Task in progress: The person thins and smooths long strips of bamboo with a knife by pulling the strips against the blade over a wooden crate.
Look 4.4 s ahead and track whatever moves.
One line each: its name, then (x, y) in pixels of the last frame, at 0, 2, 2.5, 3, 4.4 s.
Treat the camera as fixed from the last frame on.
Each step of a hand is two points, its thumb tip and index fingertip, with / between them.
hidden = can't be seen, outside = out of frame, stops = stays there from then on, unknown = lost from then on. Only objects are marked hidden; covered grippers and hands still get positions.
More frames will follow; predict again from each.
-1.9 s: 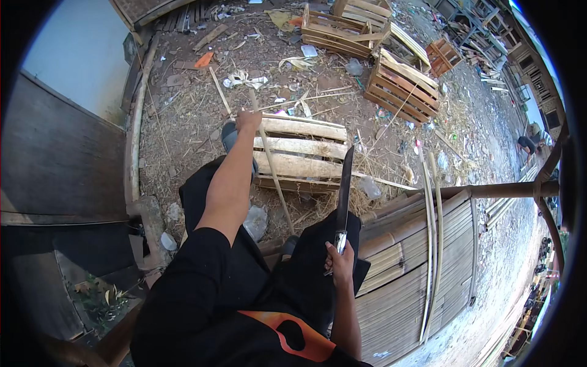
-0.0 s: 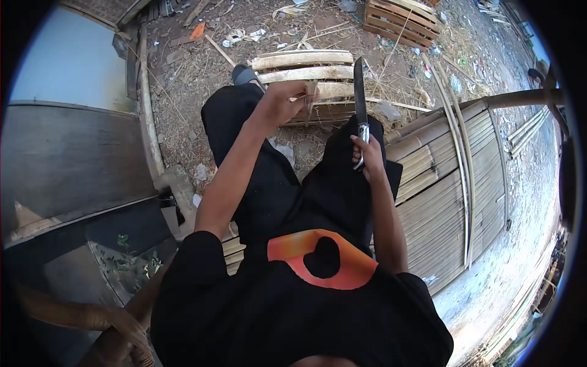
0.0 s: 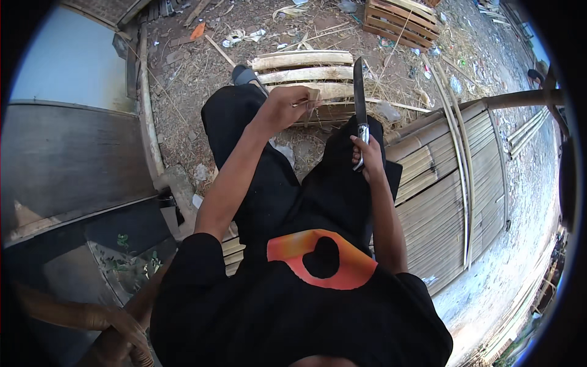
long knife with a shiny handle: (360, 106) (338, 85) (354, 88) (351, 88) (359, 87)
long bamboo strip: (311, 106) (327, 103) (341, 103) (330, 98) (353, 111)
right hand: (352, 138)/(359, 141) (348, 168)/(355, 163) (359, 169)/(363, 160) (360, 163)/(365, 155) (364, 173)/(370, 173)

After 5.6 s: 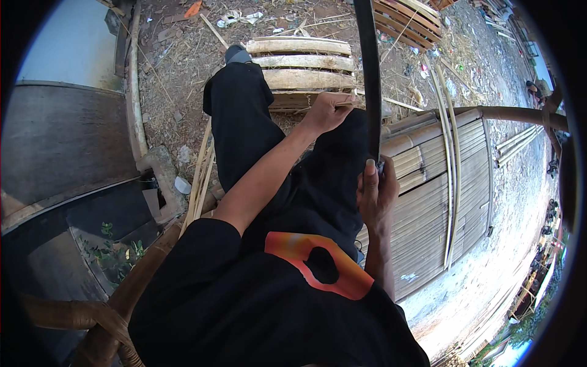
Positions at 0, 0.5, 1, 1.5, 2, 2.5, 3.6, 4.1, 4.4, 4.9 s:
long knife with a shiny handle: (372, 83) (363, 83) (361, 81) (360, 78) (363, 77) (364, 74) (358, 66) (360, 71) (368, 59) (368, 63)
left hand: (356, 104)/(349, 107) (355, 105)/(353, 110) (357, 106)/(352, 111) (357, 106)/(352, 111) (357, 105)/(349, 112) (353, 109)/(352, 109) (465, 8)/outside (480, 12)/outside (428, 7)/(431, 1) (429, 25)/(439, 19)
right hand: (368, 161)/(366, 161) (360, 156)/(362, 156) (358, 154)/(360, 156) (358, 149)/(359, 152) (366, 148)/(364, 153) (355, 144)/(352, 158) (361, 143)/(368, 160) (366, 140)/(373, 157) (369, 134)/(376, 152) (368, 129)/(374, 145)

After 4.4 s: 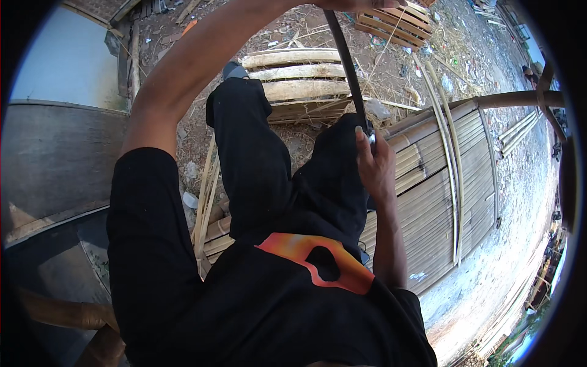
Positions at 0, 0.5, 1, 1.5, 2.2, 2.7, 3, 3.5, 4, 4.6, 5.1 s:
long knife with a shiny handle: (349, 66) (350, 70) (348, 60) (338, 69) (336, 75) (333, 69) (341, 73) (336, 73) (332, 78) (326, 77) (330, 59)
long bamboo strip: (334, 105) (333, 107) (336, 100) (328, 95) (325, 99) (323, 99) (331, 91) (326, 88) (314, 91) (315, 87) (324, 78)
left hand: (395, 5)/outside (397, 23)/(410, 15) (297, 47)/(292, 22) (335, 95)/(334, 92) (320, 97)/(320, 87) outside (399, 21)/(405, 9) (386, 31)/(397, 25) (375, 32)/(387, 23) (366, 27)/(371, 18) (279, 34)/(280, 14)
right hand: (357, 137)/(366, 154) (355, 132)/(364, 147) (347, 129)/(351, 143) (338, 132)/(347, 146) (339, 147)/(351, 158) (340, 147)/(351, 159) (346, 139)/(356, 153) (343, 137)/(353, 151) (341, 136)/(351, 152) (332, 131)/(343, 147) (327, 123)/(338, 133)

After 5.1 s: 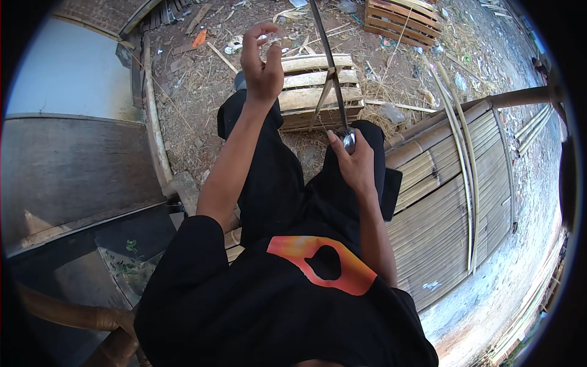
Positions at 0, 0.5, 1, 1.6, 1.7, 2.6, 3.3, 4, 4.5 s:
long knife with a shiny handle: (331, 68) (362, 67) (331, 77) (292, 100) (304, 94) (286, 106) (296, 96) (342, 88) (308, 90)
long bamboo strip: (327, 88) (331, 90) (324, 98) (292, 111) (298, 100) (286, 99) (297, 98) (337, 97) (307, 93)
left hand: (276, 46)/(274, 26) (211, 130)/(207, 120) (233, 140)/(230, 130) (230, 142)/(226, 133) (228, 141)/(224, 133) (283, 76)/(299, 74) (280, 101)/(269, 82) (182, 65)/(178, 67) (264, 60)/(265, 51)
right hand: (331, 135)/(344, 144) (357, 147)/(365, 146) (336, 155)/(343, 154) (317, 171)/(324, 163) (320, 168)/(327, 159) (306, 163)/(308, 157) (311, 156)/(313, 148) (338, 152)/(340, 150) (315, 151)/(317, 144)

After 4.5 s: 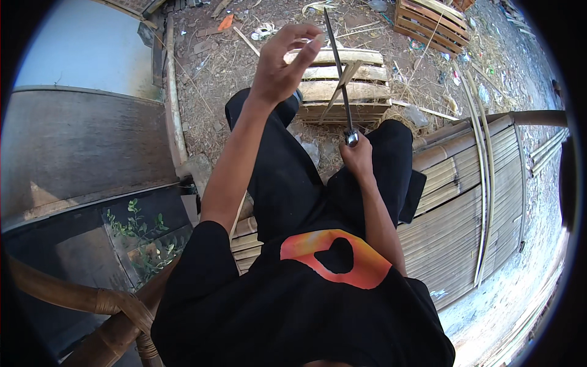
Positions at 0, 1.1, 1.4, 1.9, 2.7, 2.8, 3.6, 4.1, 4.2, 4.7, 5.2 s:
long knife with a shiny handle: (342, 81) (327, 101) (321, 98) (323, 95) (312, 100) (312, 98) (326, 102) (321, 109) (322, 110) (318, 106) (320, 97)
long bamboo strip: (341, 84) (325, 91) (325, 71) (332, 72) (334, 85) (334, 85) (342, 77) (325, 76) (328, 74) (320, 66) (327, 63)
left hand: (312, 42)/(312, 34) (329, 40)/(339, 33) (326, 34)/(332, 27) (326, 36)/(329, 29) (327, 52)/(329, 57) (320, 49)/(323, 55) (349, 51)/(348, 52) (339, 42)/(337, 40) (344, 41)/(342, 40) (335, 32)/(332, 32) (342, 26)/(322, 41)
right hand: (345, 143)/(347, 137) (330, 149)/(336, 140) (329, 145)/(332, 140) (327, 149)/(332, 149) (315, 147)/(322, 152) (312, 148)/(321, 157) (315, 146)/(321, 156) (315, 149)/(321, 157) (314, 149)/(319, 158) (315, 146)/(321, 153) (314, 145)/(321, 149)

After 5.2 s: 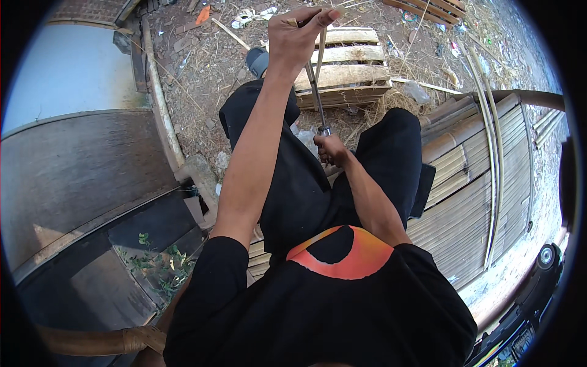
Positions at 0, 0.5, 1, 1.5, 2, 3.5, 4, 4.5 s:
long knife with a shiny handle: (314, 87) (316, 99) (314, 98) (315, 98) (317, 104) (299, 68) (255, 71) (281, 40)
left hand: (334, 11)/(310, 33) (332, 12)/(312, 32) outside/(315, 3) outside outside unknown
right hand: (313, 141)/(321, 144) (314, 141)/(320, 150) (309, 142)/(318, 144) (310, 138)/(316, 146) (315, 135)/(321, 143) (316, 126)/(327, 130) (296, 153)/(313, 148) (306, 117)/(320, 118)

